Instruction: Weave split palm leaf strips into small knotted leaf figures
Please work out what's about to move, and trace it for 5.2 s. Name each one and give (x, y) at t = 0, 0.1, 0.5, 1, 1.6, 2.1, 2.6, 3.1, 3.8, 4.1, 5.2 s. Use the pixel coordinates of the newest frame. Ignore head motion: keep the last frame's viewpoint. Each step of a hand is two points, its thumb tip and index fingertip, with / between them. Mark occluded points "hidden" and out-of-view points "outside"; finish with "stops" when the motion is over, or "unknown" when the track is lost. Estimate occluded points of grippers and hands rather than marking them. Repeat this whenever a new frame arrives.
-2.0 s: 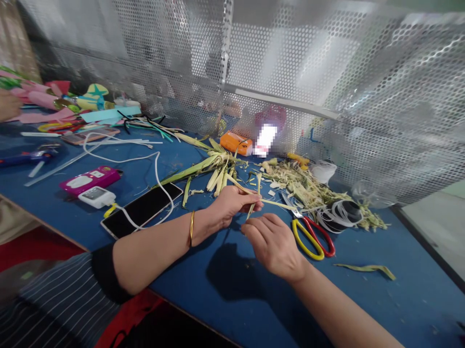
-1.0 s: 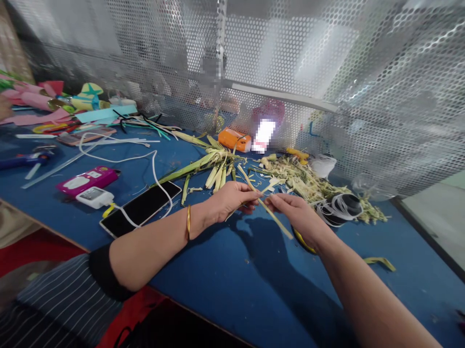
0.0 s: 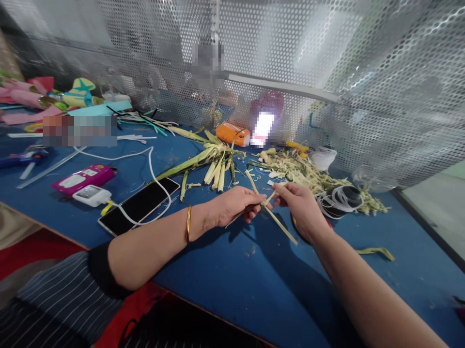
knotted palm leaf strips: (263, 203) (262, 202) (267, 209) (266, 209) (259, 195) (262, 202) (266, 201) (259, 188) (257, 187) (255, 189) (266, 215)
left hand: (271, 198)/(267, 209) (269, 196)/(269, 210) (275, 212)/(261, 222) (282, 217)/(270, 225) (265, 194)/(263, 200) (271, 201)/(267, 210) (269, 197)/(269, 206) (263, 191)/(265, 191) (262, 188)/(260, 190) (260, 187)/(257, 191) (268, 221)/(261, 233)
right hand: (274, 182)/(273, 187) (281, 180)/(282, 176) (258, 196)/(266, 206) (266, 191)/(267, 199) (267, 202)/(274, 214) (265, 193)/(268, 203) (277, 185)/(276, 195) (259, 208)/(252, 208) (265, 194)/(268, 204) (267, 196)/(269, 210) (263, 195)/(270, 208)

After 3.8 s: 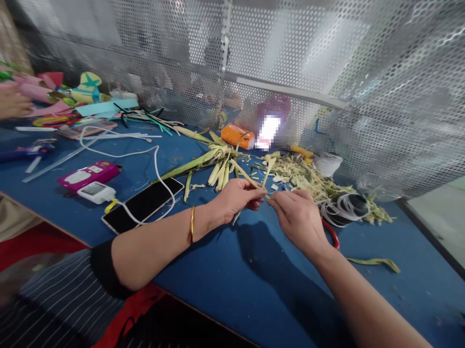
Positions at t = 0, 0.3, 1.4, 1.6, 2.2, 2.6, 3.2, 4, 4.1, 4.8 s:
knotted palm leaf strips: (263, 191) (262, 193) (272, 220) (268, 216) (263, 199) (266, 195) (269, 199) (261, 196) (263, 196) (273, 201)
left hand: (268, 192)/(266, 194) (266, 191)/(263, 195) (273, 226)/(266, 238) (268, 215)/(266, 227) (266, 198)/(270, 200) (270, 195)/(269, 196) (273, 198)/(274, 200) (264, 194)/(263, 193) (265, 198)/(264, 194) (273, 206)/(273, 207)
right hand: (272, 199)/(273, 209) (274, 201)/(275, 215) (270, 200)/(276, 213) (281, 195)/(281, 201) (272, 202)/(272, 206) (268, 204)/(265, 202) (278, 195)/(278, 203) (271, 203)/(260, 202) (272, 201)/(264, 203) (277, 202)/(282, 214)

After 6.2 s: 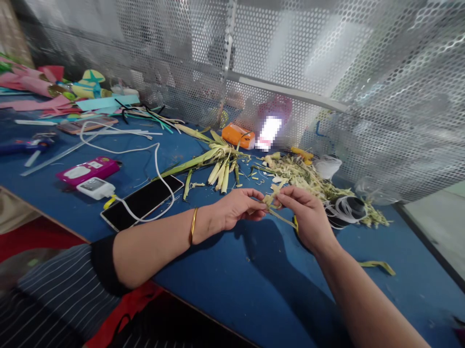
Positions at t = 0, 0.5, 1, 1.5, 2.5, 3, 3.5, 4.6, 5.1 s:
knotted palm leaf strips: (269, 201) (269, 201) (268, 205) (266, 207) (272, 230) (275, 231) (269, 207) (261, 194) (262, 195)
left hand: (268, 207)/(263, 200) (267, 207)/(261, 198) (266, 210)/(263, 199) (264, 211)/(270, 213) (270, 236)/(270, 240) (285, 238)/(273, 242) (276, 211)/(268, 217) (265, 202)/(263, 198) (265, 197)/(263, 194)
right hand: (277, 196)/(278, 201) (275, 205)/(277, 211) (275, 206)/(276, 214) (270, 202)/(268, 204) (274, 197)/(275, 204) (272, 196)/(274, 205) (274, 195)/(279, 204) (265, 210)/(256, 210) (259, 228)/(246, 224)

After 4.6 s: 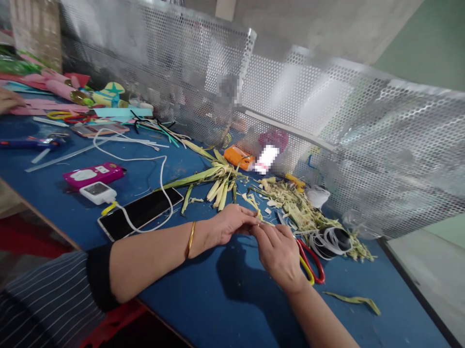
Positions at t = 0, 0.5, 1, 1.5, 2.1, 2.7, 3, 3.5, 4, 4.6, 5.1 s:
knotted palm leaf strips: (258, 217) (259, 218) (257, 212) (257, 216) (265, 237) (262, 218) (261, 218) (261, 224) (258, 214) stops
left hand: (261, 224)/(260, 221) (261, 220)/(260, 217) (257, 210)/(258, 212) (261, 216)/(256, 222) (272, 237)/(263, 249) (264, 218)/(264, 225) (263, 223)/(263, 222) (261, 228)/(263, 223) (258, 216)/(259, 215) (260, 217)/(259, 217) (262, 213)/(259, 219)
right hand: (261, 233)/(252, 231) (254, 251)/(242, 245) (267, 222)/(267, 220) (262, 227)/(261, 240) (267, 223)/(272, 233) (276, 227)/(269, 223) (251, 238)/(251, 241) (242, 247)/(245, 257) (264, 224)/(266, 231) (260, 231)/(258, 247) (268, 229)/(264, 242)

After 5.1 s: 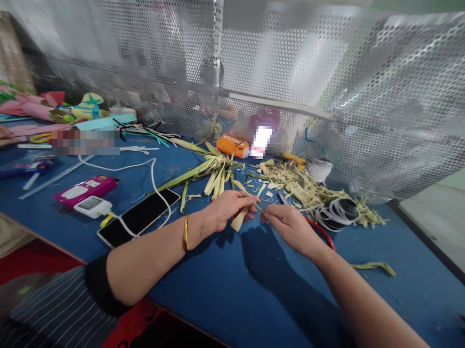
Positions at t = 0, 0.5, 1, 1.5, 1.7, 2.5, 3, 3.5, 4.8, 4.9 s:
knotted palm leaf strips: (254, 202) (260, 204) (263, 215) (264, 221) (267, 218) (255, 209) (247, 215) (248, 213) (248, 210) (248, 209)
left hand: (259, 198)/(258, 205) (262, 199)/(260, 211) (268, 216)/(267, 223) (263, 224)/(262, 235) (268, 225)/(268, 236) (265, 209)/(259, 213) (253, 210)/(251, 219) (255, 221)/(253, 218) (252, 208)/(253, 208) (254, 209)/(253, 209)
right hand: (268, 213)/(266, 227) (269, 200)/(263, 207) (268, 200)/(272, 215) (262, 208)/(265, 216) (268, 207)/(270, 216) (261, 215)/(266, 230) (259, 218)/(255, 223) (253, 241)/(241, 233) (265, 231)/(256, 230) (262, 231)/(253, 232)

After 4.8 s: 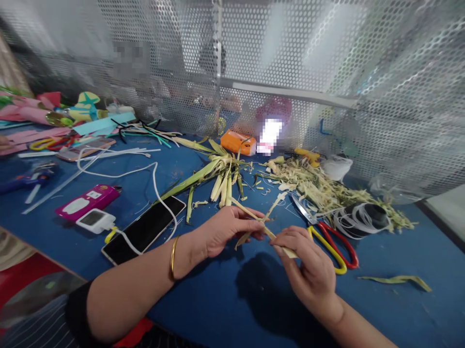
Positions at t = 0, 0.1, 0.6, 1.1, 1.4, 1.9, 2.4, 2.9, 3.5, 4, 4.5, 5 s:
knotted palm leaf strips: (262, 223) (261, 222) (258, 220) (268, 232) (265, 231) (263, 222) (263, 229) (266, 243) (270, 253) (262, 228) stops
left hand: (267, 223)/(266, 219) (269, 223)/(266, 221) (265, 218)/(263, 215) (271, 234)/(274, 232) (271, 232)/(267, 230) (260, 216)/(269, 220) (264, 231)/(264, 226) (267, 238)/(272, 243) (269, 262)/(277, 277) (266, 229)/(263, 222) (275, 230)/(265, 219) (270, 233)/(260, 222)
right hand: (282, 248)/(273, 249) (279, 249)/(269, 251) (280, 254)/(270, 242) (277, 237)/(269, 242) (275, 238)/(269, 250) (274, 236)/(269, 226) (280, 235)/(277, 238) (289, 232)/(285, 220) (279, 240)/(275, 247) (277, 235)/(276, 243) (260, 241)/(260, 259) (272, 252)/(264, 257)

